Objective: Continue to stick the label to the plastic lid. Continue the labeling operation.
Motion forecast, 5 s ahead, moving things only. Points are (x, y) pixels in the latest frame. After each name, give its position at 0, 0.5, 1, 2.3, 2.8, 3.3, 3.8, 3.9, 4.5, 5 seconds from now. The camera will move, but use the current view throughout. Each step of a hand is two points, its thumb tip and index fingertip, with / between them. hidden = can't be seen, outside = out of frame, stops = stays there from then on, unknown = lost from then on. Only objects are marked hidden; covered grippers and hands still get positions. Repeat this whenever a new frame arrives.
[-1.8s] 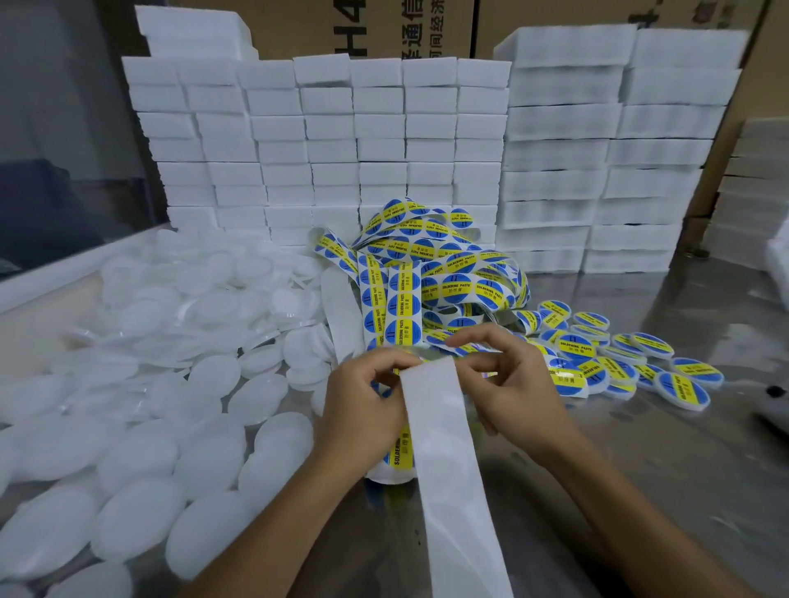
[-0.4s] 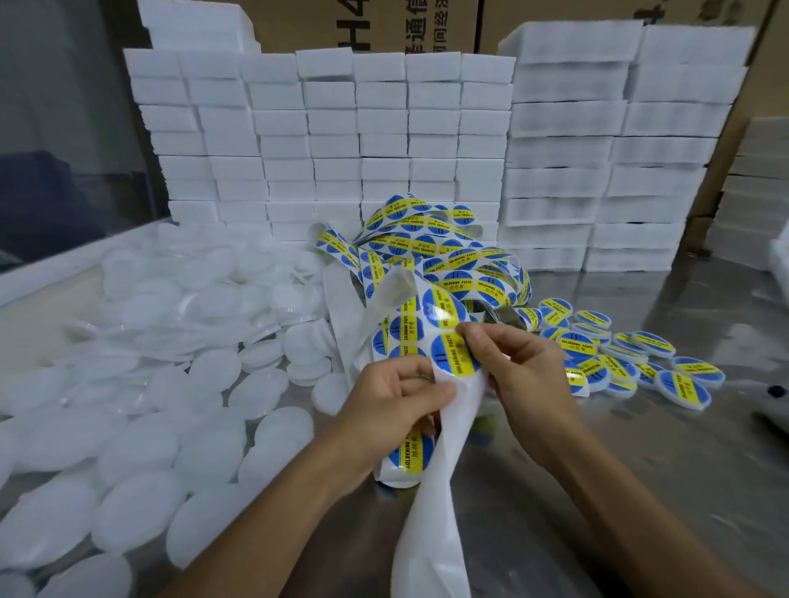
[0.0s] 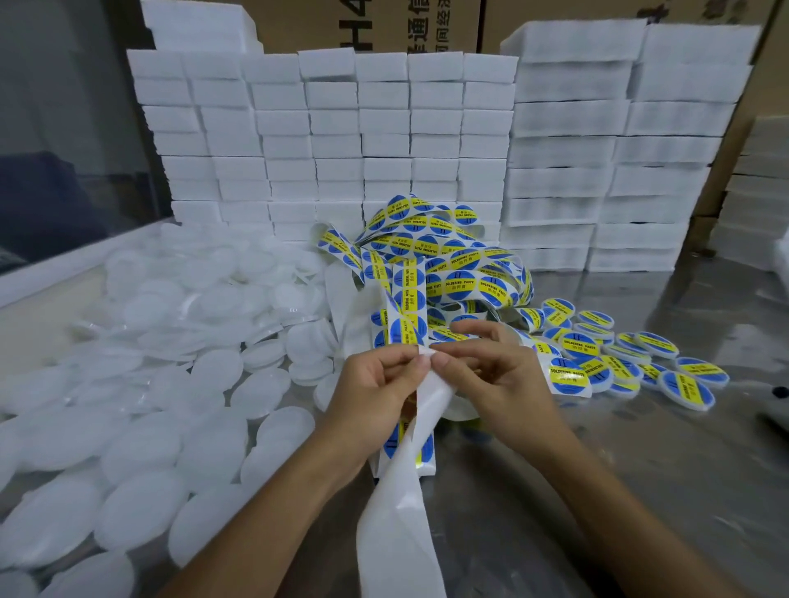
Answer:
long label backing strip: (429, 395) (437, 388) (442, 425) (459, 437) stops
round blue and yellow label: (471, 337) (484, 318) (419, 356) (458, 336) (457, 336) (465, 335) (464, 332) (454, 330) (421, 347) (430, 350)
round white plastic lid: hidden hidden hidden hidden hidden (319, 337) (410, 340) (409, 342) (418, 348) (427, 350)
left hand: (423, 358)/(439, 354) (425, 368)/(431, 354) (407, 367)/(434, 363) (335, 373)/(331, 354) (389, 427)/(376, 396) (319, 338)/(320, 343) (393, 348)/(400, 344) (394, 347)/(400, 345) (408, 356)/(406, 348) (413, 365)/(414, 353)
right hand: (435, 358)/(430, 349) (501, 319)/(496, 324) (449, 352)/(435, 350) (463, 345)/(465, 344) (462, 348)/(467, 348) (476, 344)/(474, 344) (472, 341)/(471, 346) (462, 342)/(462, 343) (445, 354)/(434, 351) (443, 356)/(437, 357)

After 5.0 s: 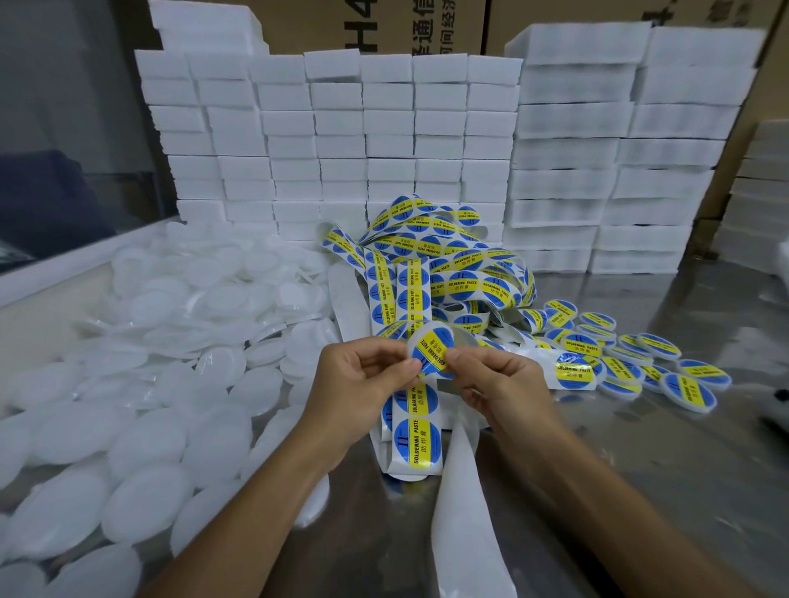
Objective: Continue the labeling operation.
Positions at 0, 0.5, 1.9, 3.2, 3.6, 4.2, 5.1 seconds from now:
long label backing strip: (461, 438) (461, 438) (461, 438) (457, 424) (453, 424) (427, 398) (434, 397)
round blue and yellow label: (433, 349) (432, 342) (425, 365) hidden (603, 357) stops
round white plastic lid: (430, 349) (432, 342) (425, 365) hidden (603, 358) stops
round blue and yellow label: hidden hidden hidden hidden hidden (421, 339) (442, 332)
left hand: (416, 364)/(417, 352) (416, 358)/(415, 339) (414, 361)/(416, 343) (465, 403)/(445, 370) (469, 411)/(444, 341) (417, 357)/(420, 352) (427, 382)/(446, 383)
right hand: (445, 355)/(440, 356) (429, 362)/(452, 326) (435, 365)/(435, 339) (529, 339)/(530, 327) (440, 386)/(431, 369) (425, 384)/(428, 355) (450, 355)/(446, 366)

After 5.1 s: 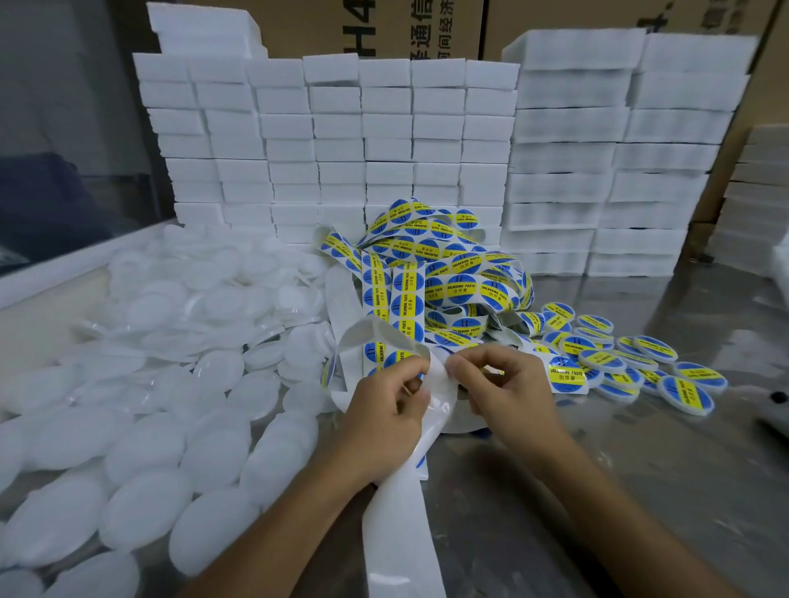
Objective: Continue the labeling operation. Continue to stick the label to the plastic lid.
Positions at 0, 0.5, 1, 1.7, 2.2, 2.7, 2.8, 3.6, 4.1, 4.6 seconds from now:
long label backing strip: (434, 401) (419, 401) (415, 437) (472, 442) stops
round blue and yellow label: (442, 335) (455, 331) (427, 362) (460, 326) (455, 326) (453, 327) (456, 328) (457, 313) (459, 321) (436, 332)
round white plastic lid: (308, 399) (308, 399) (308, 399) (329, 388) (331, 382) (339, 407) (339, 414) (331, 322) (352, 319) (392, 323)
left hand: (426, 385)/(446, 387) (428, 391)/(419, 381) (414, 358)/(422, 342) (351, 395)/(316, 378) (350, 385)/(319, 384) (356, 389)/(352, 388) (339, 391)/(348, 396) (325, 320)/(340, 311) (337, 329)/(347, 322) (378, 336)/(373, 321)
right hand: (449, 359)/(445, 370) (476, 338)/(473, 335) (440, 366)/(441, 364) (469, 336)/(480, 337) (475, 336)/(469, 334) (470, 337)/(471, 337) (471, 338)/(475, 339) (467, 343)/(471, 326) (469, 336)/(468, 336) (462, 346)/(449, 341)

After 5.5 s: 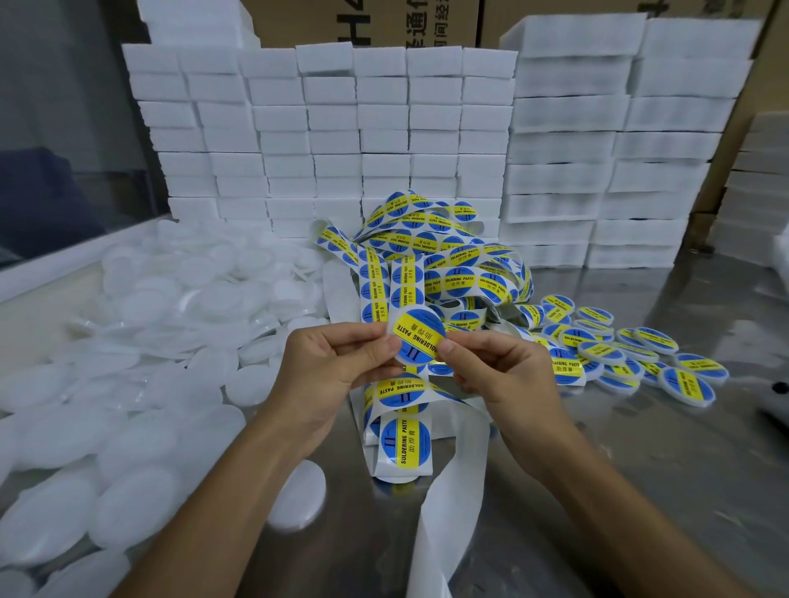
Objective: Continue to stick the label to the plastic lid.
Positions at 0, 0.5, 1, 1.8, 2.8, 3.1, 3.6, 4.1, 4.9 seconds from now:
long label backing strip: (471, 438) (471, 438) (471, 438) (471, 438) (471, 438) (471, 438) (431, 406) (417, 398) (419, 377)
round blue and yellow label: (418, 334) (430, 341) (435, 334) (424, 339) (428, 344) (451, 331) (524, 339) (596, 346) (596, 346)
round white plastic lid: (414, 334) (428, 339) (432, 334) (423, 339) (428, 344) (450, 331) (523, 339) (596, 347) (596, 347)
round blue and yellow label: hidden hidden hidden hidden hidden hidden hidden (421, 411) (429, 323)
left hand: (395, 344)/(394, 328) (417, 357)/(420, 337) (424, 349)/(424, 316) (415, 343)/(419, 319) (404, 335)/(412, 321) (425, 334)/(412, 315) (390, 373)/(390, 371) (380, 328)/(388, 334) (417, 366)/(427, 338)
right hand: (442, 346)/(439, 340) (443, 348)/(443, 344) (425, 351)/(435, 307) (436, 314)/(429, 324) (421, 362)/(430, 312) (436, 349)/(448, 317) (559, 337)/(567, 343) (409, 373)/(420, 330) (414, 368)/(420, 313)

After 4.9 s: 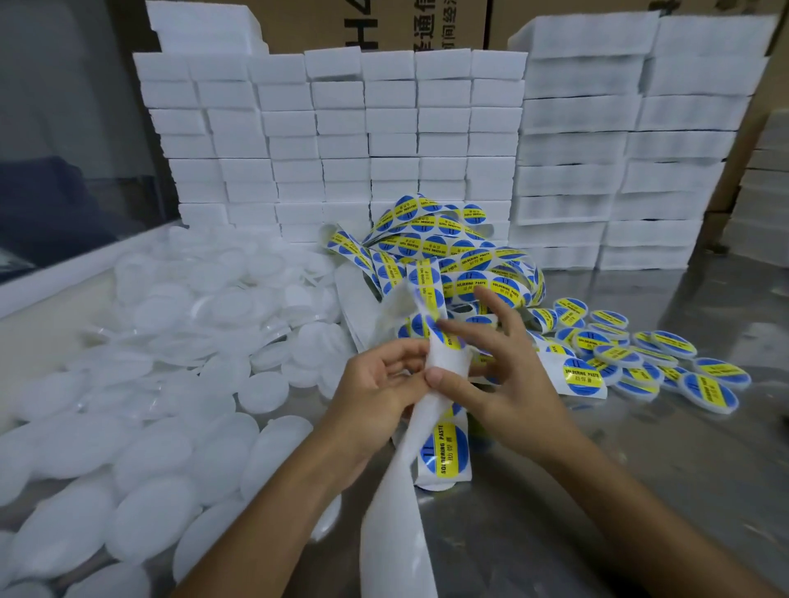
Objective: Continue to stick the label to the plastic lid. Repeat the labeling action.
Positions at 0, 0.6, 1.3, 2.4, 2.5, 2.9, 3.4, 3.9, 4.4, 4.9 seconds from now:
long label backing strip: (438, 388) (435, 375) (404, 432) (415, 413) stops
round blue and yellow label: (444, 330) (485, 318) (430, 348) (450, 323) (452, 322) (446, 318) (443, 317) (444, 312) (441, 335) (425, 352)
round white plastic lid: hidden hidden hidden hidden (350, 372) (349, 377) (339, 356) (410, 347) (419, 351) (423, 352)
left hand: (432, 374)/(443, 346) (415, 372)/(431, 344) (409, 348)/(412, 355) (353, 345)/(360, 335) (349, 377)/(345, 352) (360, 381)/(343, 358) (338, 351)/(335, 344) (396, 349)/(393, 341) (406, 355)/(412, 336) (408, 356)/(414, 338)
right hand: (430, 377)/(435, 320) (500, 310)/(502, 320) (444, 362)/(445, 332) (485, 327)/(465, 339) (492, 325)/(468, 338) (491, 326)/(460, 334) (490, 325)/(457, 331) (485, 324)/(455, 327) (456, 342)/(451, 343) (445, 355)/(439, 350)

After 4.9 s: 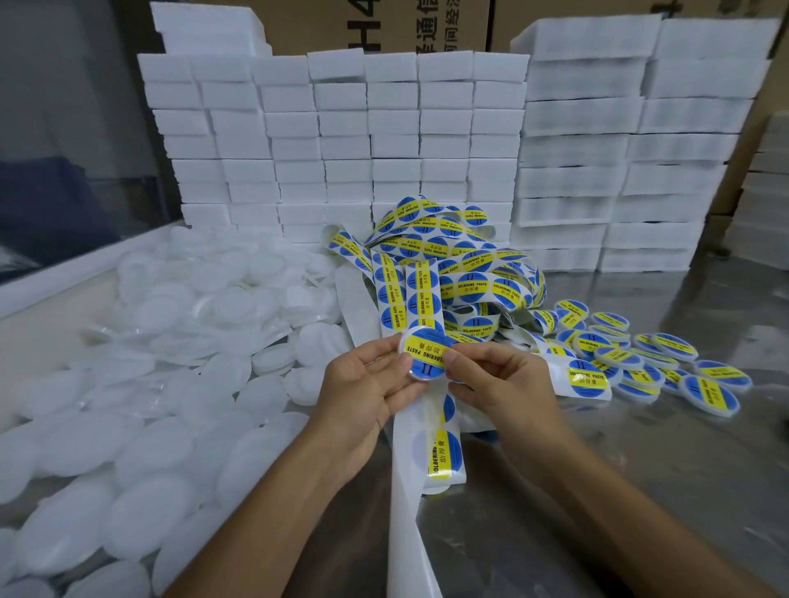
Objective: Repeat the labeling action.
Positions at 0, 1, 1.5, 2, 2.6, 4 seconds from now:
long label backing strip: (414, 429) (414, 429) (414, 429) (414, 429) (414, 429) (386, 455)
round blue and yellow label: (427, 353) (438, 353) (448, 358) (464, 370) (434, 377) hidden
round white plastic lid: (424, 353) (437, 355) (448, 358) (463, 370) (434, 377) hidden
left hand: (409, 356)/(415, 339) (428, 365)/(427, 349) (436, 359)/(445, 339) (445, 366)/(462, 343) (414, 345)/(434, 353) (415, 394)/(417, 367)
right hand: (446, 355)/(440, 351) (450, 351)/(454, 349) (464, 342)/(457, 340) (473, 334)/(471, 360) (423, 373)/(434, 356) (535, 321)/(533, 323)

